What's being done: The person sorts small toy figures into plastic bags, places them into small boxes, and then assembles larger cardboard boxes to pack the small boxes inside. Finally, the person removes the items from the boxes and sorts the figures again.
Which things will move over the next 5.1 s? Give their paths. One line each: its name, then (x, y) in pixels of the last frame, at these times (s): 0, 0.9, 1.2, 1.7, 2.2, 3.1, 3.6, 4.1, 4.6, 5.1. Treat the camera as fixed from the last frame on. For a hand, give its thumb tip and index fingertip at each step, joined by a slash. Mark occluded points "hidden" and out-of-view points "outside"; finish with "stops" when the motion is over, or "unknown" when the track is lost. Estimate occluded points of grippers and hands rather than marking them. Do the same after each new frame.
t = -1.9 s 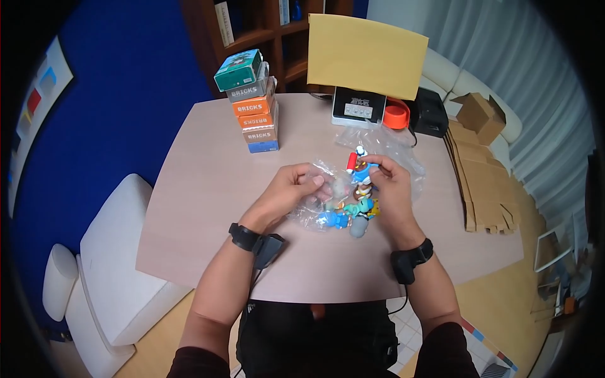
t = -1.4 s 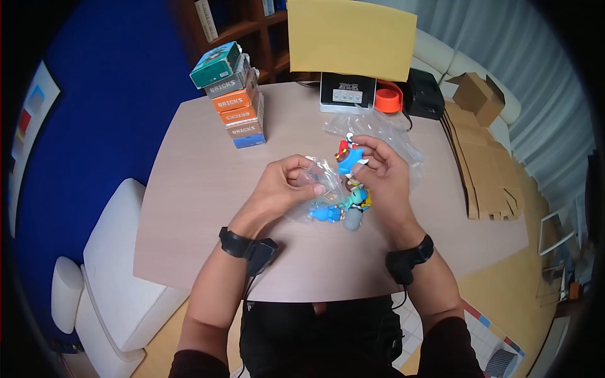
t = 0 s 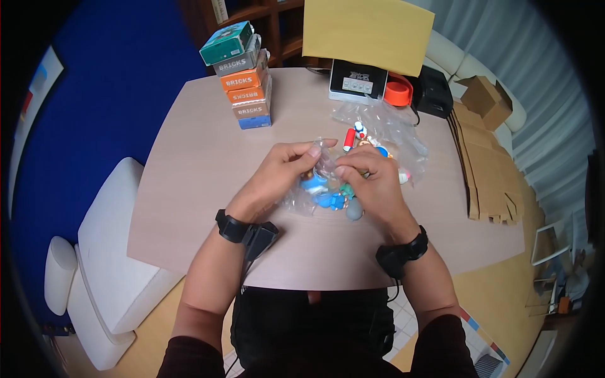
small clear plastic bag: (312, 181) (305, 165) (313, 173) (318, 181) (317, 187) (305, 164) (313, 168) (284, 152) (296, 153) (300, 160)
blue and white toy figure: (314, 183) (302, 187) (301, 197) (305, 203) (305, 204) (306, 193) (303, 194) (280, 179) (295, 179) (296, 186)
white and pink cat figure: hidden (336, 172) (355, 146) (341, 161) (327, 170) (311, 173) (315, 180) (284, 154) (296, 155) (304, 165)
green and orange toy figure: (327, 185) (327, 185) (327, 185) (327, 185) (327, 185) (327, 185) (327, 185) (327, 185) (317, 193) (315, 187)
brown, white and yellow toy figure: (360, 171) (360, 171) (360, 171) hidden hidden (358, 165) (362, 147) (347, 174) hidden hidden
left hand: (319, 149)/(332, 156) (288, 130)/(304, 132) (314, 166)/(318, 141) (335, 181)/(336, 153) (331, 158)/(340, 155) (287, 123)/(309, 121) (317, 162)/(323, 141) (279, 134)/(288, 121) (281, 125)/(298, 117) (287, 126)/(306, 121)
right hand: (341, 171)/(338, 160) (342, 178)/(332, 161) (358, 157)/(356, 136) (349, 166)/(349, 151) (339, 164)/(336, 158) (367, 166)/(357, 154) (370, 147)/(367, 135) (363, 159)/(353, 146) (325, 199)/(311, 183) (317, 199)/(317, 170)

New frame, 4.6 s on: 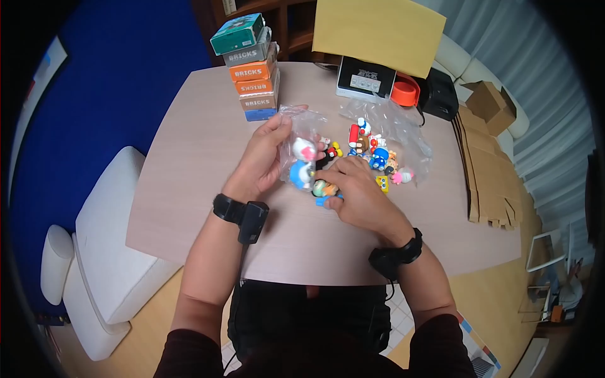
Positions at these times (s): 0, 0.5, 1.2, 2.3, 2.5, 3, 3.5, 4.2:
small clear plastic bag: (304, 147) (308, 155) (331, 173) (323, 190) (320, 187) (334, 166) (333, 169) (348, 145)
blue and white toy figure: (302, 174) (302, 181) (312, 199) (315, 211) (312, 208) (326, 188) (325, 194) (323, 156)
white and pink cat figure: (304, 149) (311, 160) (328, 188) (328, 197) (324, 195) (339, 179) (333, 183) (343, 160)
green and orange toy figure: (324, 189) (322, 183) (368, 142) (326, 173) (322, 169) (336, 154) (325, 160) (350, 132)
left hand: (291, 119)/(307, 112) (297, 120)/(315, 116) (336, 174)/(344, 145) (334, 148)/(347, 148) (327, 144)/(339, 150) (324, 137)/(336, 129) (325, 146)/(325, 150) (336, 166)/(337, 139)
right hand: (331, 195)/(318, 178) (323, 194)/(324, 166) (377, 139)/(373, 133) (336, 165)/(339, 153) (336, 179)/(333, 159) (355, 169)/(350, 140) (350, 168)/(347, 143) (372, 143)/(369, 135)

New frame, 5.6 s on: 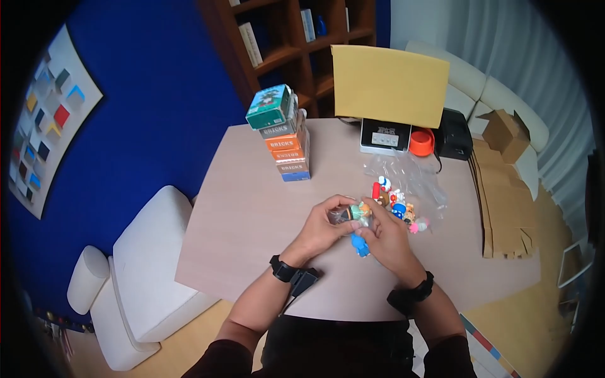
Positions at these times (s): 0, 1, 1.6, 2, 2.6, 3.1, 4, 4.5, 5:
small clear plastic bag: (351, 215) (364, 216) (371, 237) (366, 250) (365, 259) (365, 258) (372, 208) (367, 221) hidden
blue and white toy figure: hidden (356, 224) (365, 249) (362, 264) (363, 273) (363, 272) (361, 211) hidden hidden
white and pink cat figure: hidden (373, 225) (374, 239) (374, 250) (374, 257) (376, 258) hidden hidden hidden
green and orange toy figure: (356, 212) (377, 203) (376, 220) (365, 235) (360, 247) (362, 247) (382, 203) (368, 215) hidden
small green bricks box: (269, 107) (285, 100) (338, 207) (336, 211) (338, 217) (328, 209) (336, 214) (344, 220) (341, 217)
left hand: (358, 224)/(357, 205) (295, 123)/(268, 78) (329, 231)/(347, 192) (322, 235)/(347, 192) (321, 234)/(356, 199) (317, 227)/(343, 190) (321, 232)/(353, 197) (330, 237)/(365, 205) (335, 235)/(349, 192)
right hand: (363, 230)/(365, 198) (377, 217)/(379, 196) (383, 233)/(374, 207) (377, 247)/(358, 215) (372, 256)/(355, 217) (373, 253)/(358, 235) (376, 214)/(385, 196) (370, 223)/(372, 203) (364, 227)/(360, 215)

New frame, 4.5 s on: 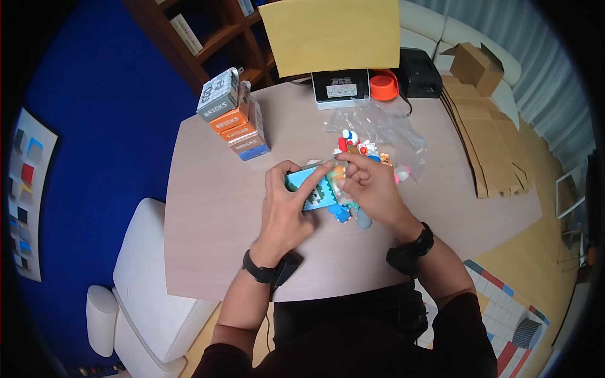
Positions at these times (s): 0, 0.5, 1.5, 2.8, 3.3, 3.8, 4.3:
left hand: (300, 210)/(329, 166) (305, 207)/(308, 155) (327, 213)/(316, 155) (324, 207)/(305, 158) (327, 206)/(305, 159) (327, 206)/(308, 159) (325, 208)/(314, 163)
right hand: (342, 184)/(338, 161) (335, 191)/(327, 179) (341, 184)/(340, 149) (333, 194)/(322, 162) (331, 186)/(326, 165) stops

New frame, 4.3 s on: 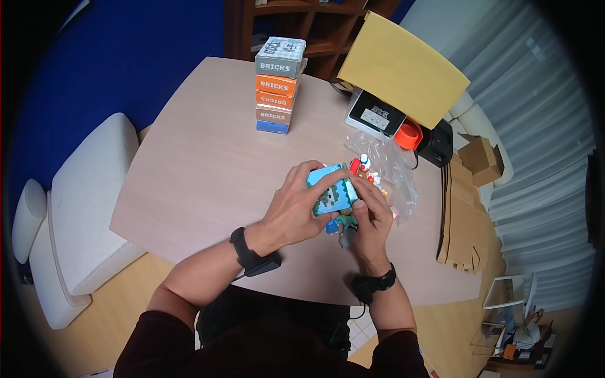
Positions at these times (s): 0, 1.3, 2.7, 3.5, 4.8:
small green bricks box: (332, 190) (338, 190) (306, 186) (273, 152) (314, 156)
left hand: (329, 215)/(347, 172) (334, 214)/(351, 180) (309, 175)/(309, 155) (288, 166)/(277, 136) (298, 179)/(312, 151)
right hand: (355, 199)/(354, 180) (361, 206)/(361, 179) (357, 199)/(362, 182) (380, 189)/(385, 178) (399, 188)/(412, 173)

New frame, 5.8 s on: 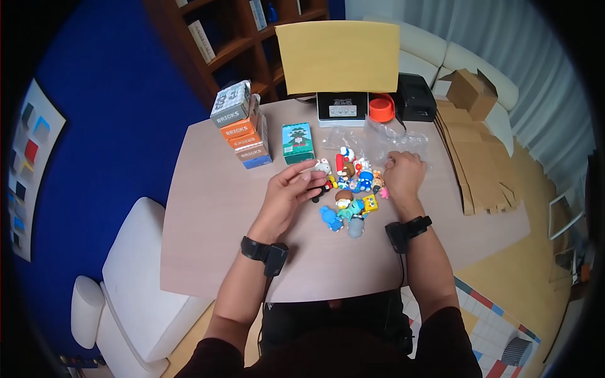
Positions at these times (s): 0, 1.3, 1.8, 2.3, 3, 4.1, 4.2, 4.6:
black Mickey Mouse figure: (324, 188) (324, 188) (324, 190) (348, 173) (336, 190) (309, 219) (312, 216) (303, 195)
second small clear plastic bag: (390, 145) (262, 178) (275, 183) (303, 198) (304, 205) (296, 221) (298, 220) (298, 189)
left hand: (311, 175)/(316, 164) (270, 172)/(271, 164) (286, 177)/(285, 169) (310, 205)/(312, 186) (315, 209)/(314, 196) (305, 187)/(318, 185) (307, 189)/(318, 189) (308, 189)/(312, 181)
right hand: (390, 165)/(391, 153) (328, 202)/(310, 187) (325, 199)/(318, 186) (349, 175)/(348, 161) (340, 191)/(338, 173) (321, 216)/(319, 206) (329, 206)/(325, 201) (333, 187)/(333, 178)

